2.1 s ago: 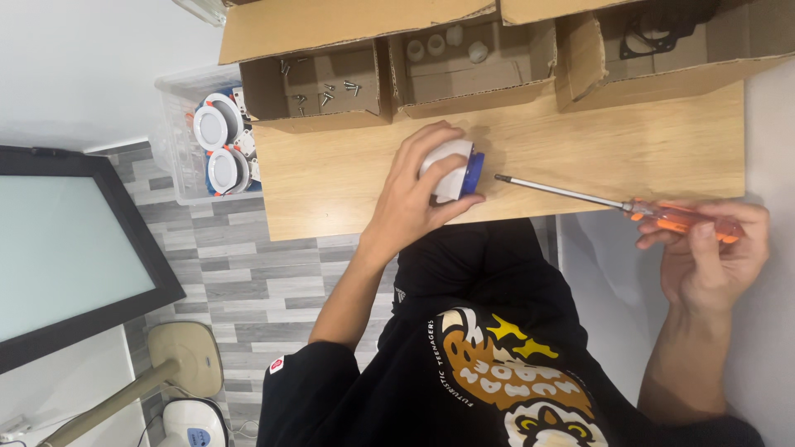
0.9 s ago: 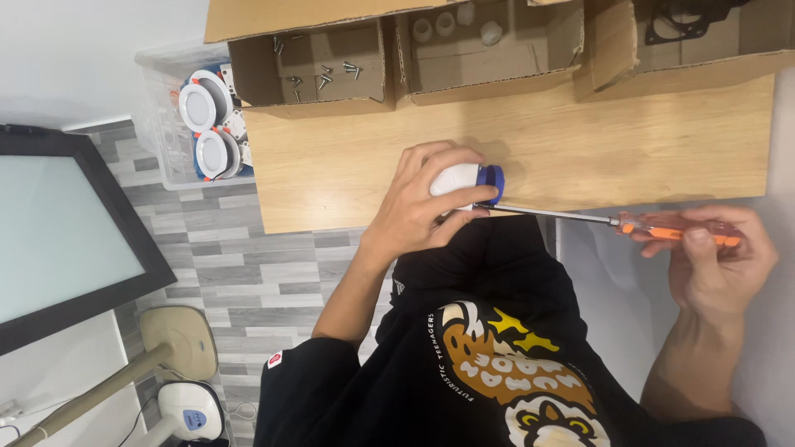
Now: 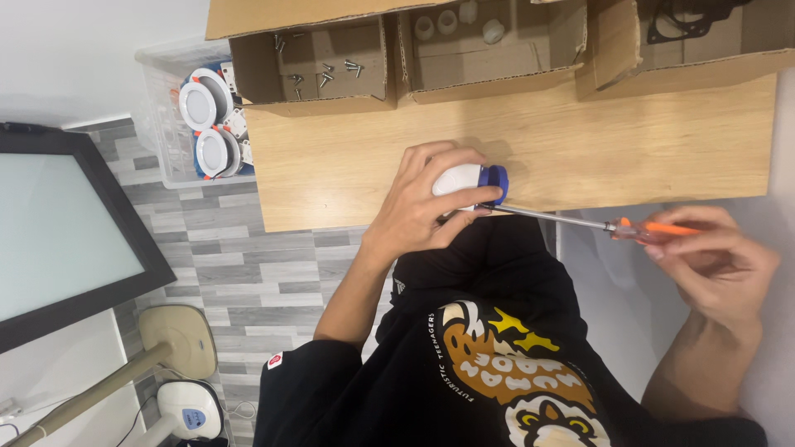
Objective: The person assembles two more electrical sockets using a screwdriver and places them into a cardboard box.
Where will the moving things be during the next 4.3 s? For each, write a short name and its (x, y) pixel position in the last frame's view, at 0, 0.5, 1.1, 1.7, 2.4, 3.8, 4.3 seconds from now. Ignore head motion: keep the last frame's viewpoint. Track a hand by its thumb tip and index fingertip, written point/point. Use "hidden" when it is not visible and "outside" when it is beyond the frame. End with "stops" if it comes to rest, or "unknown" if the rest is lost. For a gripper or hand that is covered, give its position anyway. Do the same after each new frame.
right hand: (650, 256)/(667, 248) (660, 236)/(679, 220) (669, 231)/(680, 221) (670, 234)/(665, 222) (665, 227)/(673, 213) (664, 239)/(676, 224) (658, 250)/(683, 257)

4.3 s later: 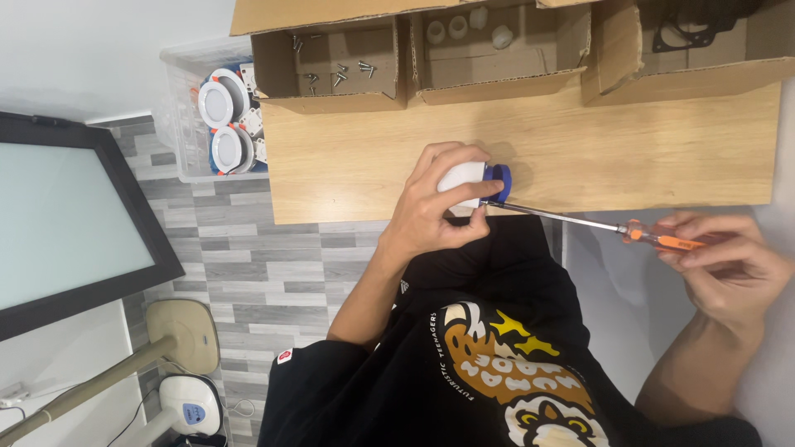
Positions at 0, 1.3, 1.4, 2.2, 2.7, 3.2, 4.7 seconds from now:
orange-handled screwdriver: (630, 231) (649, 231) (654, 231) (656, 219) (643, 221) (628, 215) (618, 222)
blue socket with flip lid: (499, 181) (491, 180) (492, 184) (492, 193) (489, 167) (489, 170) (488, 184)
left hand: (481, 201)/(499, 187) (495, 201)/(492, 199) (493, 198)/(491, 196) (485, 209)/(470, 155) (500, 197)/(484, 169) (495, 199)/(489, 173) (486, 205)/(493, 185)
right hand: (661, 254)/(685, 261) (684, 258)/(708, 248) (688, 258)/(716, 248) (718, 252)/(735, 236) (708, 245)/(722, 233) (691, 238)/(706, 228) (648, 252)/(671, 239)

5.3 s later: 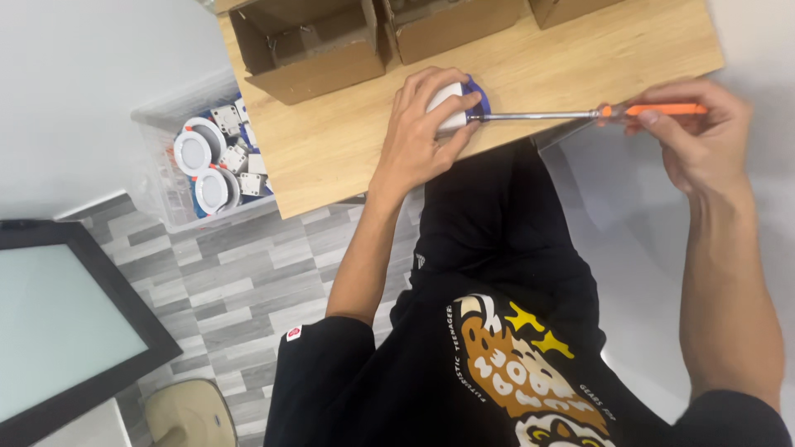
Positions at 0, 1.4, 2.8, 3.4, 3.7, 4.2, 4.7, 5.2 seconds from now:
orange-handled screwdriver: (602, 114) (592, 101) (597, 105) (597, 96) (598, 92) (603, 101) (622, 99) (599, 65)
blue socket with flip lid: (477, 102) (472, 72) (469, 77) (475, 81) (475, 82) (472, 79) (468, 64) (476, 60)
white socket base: (448, 107) (444, 90) (443, 96) (447, 98) (447, 99) (446, 100) (442, 79) (446, 68)
small metal screw: hidden (468, 105) (465, 108) (469, 109) (470, 111) (469, 109) (479, 88) hidden
left hand: (477, 123)/(476, 104) (465, 110)/(474, 90) (462, 111)/(472, 93) (465, 117)/(475, 97) (465, 117)/(475, 99) (470, 109)/(473, 96) (475, 91)/(472, 86) (357, 10)/(343, 13)
right hand: (638, 114)/(646, 103) (628, 85)/(635, 71) (636, 84)/(638, 79) (629, 79)/(631, 80) (635, 92)/(635, 79) (643, 93)/(649, 87) (678, 89)/(678, 82) (633, 65)/(644, 56)

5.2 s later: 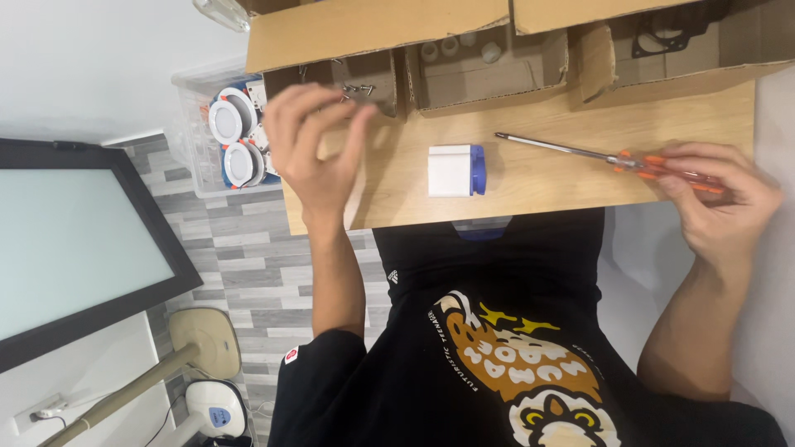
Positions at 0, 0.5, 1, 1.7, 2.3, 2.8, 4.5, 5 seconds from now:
orange-handled screwdriver: (621, 160) (591, 154) (589, 153) (595, 156) (595, 156) (595, 156) outside outside
blue socket with flip lid: (478, 170) (480, 176) (476, 168) (524, 216) (594, 197) (154, 227) outside outside
white socket base: (448, 171) (461, 182) (477, 184) (472, 169) stops
black rubber gasket: hidden hidden hidden (551, 221) (620, 185) hidden hidden hidden
left hand: (372, 102)/(357, 108) (491, 198)/(491, 145) (500, 196)/(490, 142) (537, 256)/(549, 205) (598, 252)/(605, 176) (289, 288)/(151, 218) outside outside
right hand: (656, 167)/(670, 162) (610, 169)/(625, 156) (610, 166)/(621, 157) (546, 194)/(542, 184) (646, 164)/(648, 175) (786, 71)/(765, 69) outside outside

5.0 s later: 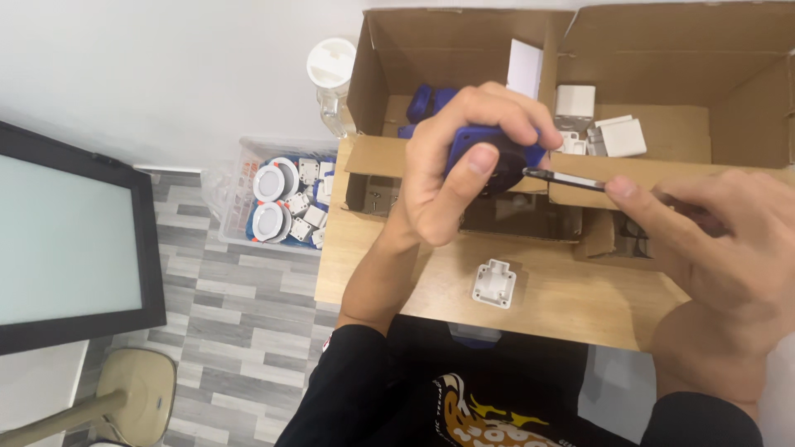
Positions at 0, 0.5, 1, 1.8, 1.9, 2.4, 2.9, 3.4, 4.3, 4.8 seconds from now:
orange-handled screwdriver: (646, 196) (672, 189) (674, 184) (592, 208) (601, 212) (660, 222) (644, 205) (624, 201) (647, 217) (625, 212)
blue socket with flip lid: (494, 158) (522, 159) (515, 153) (492, 162) (495, 174) (455, 150) (495, 168) (501, 165) (468, 168) (497, 179)
left hand: (489, 147)/(528, 137) (517, 140)/(554, 139) (512, 128)/(543, 137) (503, 145)/(528, 151) (510, 160)/(533, 160) (428, 134)/(473, 120) (495, 150)/(529, 146) (505, 141)/(531, 142) (429, 169)/(491, 135) (467, 173)/(524, 152)
right hand: (641, 173)/(617, 181) (661, 165)/(626, 180) (683, 159)/(607, 177) (601, 214)/(559, 181) (613, 223)/(573, 190) (684, 210)/(631, 210) (664, 180)/(583, 187) (661, 189)/(580, 188) (652, 186)/(599, 198) (661, 189)/(574, 193)

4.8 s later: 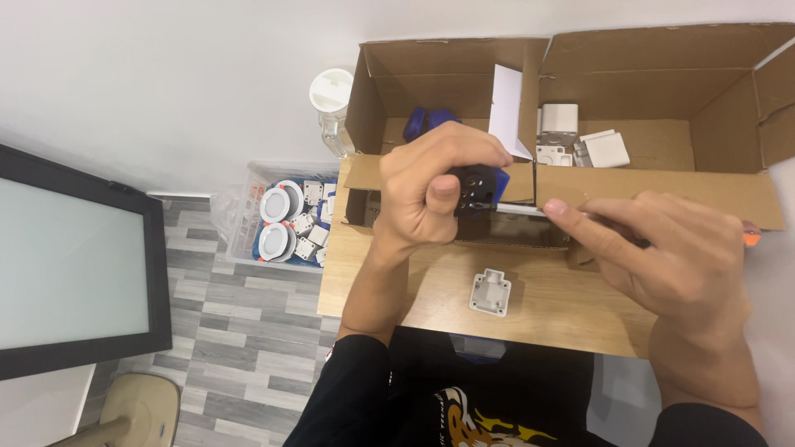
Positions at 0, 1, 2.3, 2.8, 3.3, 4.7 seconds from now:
orange-handled screwdriver: (602, 219) (619, 250) (560, 389) (533, 395) (520, 375) (643, 272)
blue socket with flip lid: (476, 187) (374, 173) (476, 103) (479, 108) (482, 104) (543, 181)
left hand: (445, 181)/(502, 165) (329, 189)/(387, 145) (435, 84)/(505, 70) (438, 85)/(505, 69) (439, 92)/(492, 70) (499, 161)/(555, 124)
right hand: (635, 197)/(554, 202) (611, 253)/(587, 215) outside outside/(667, 442) outside (560, 217)/(579, 206)

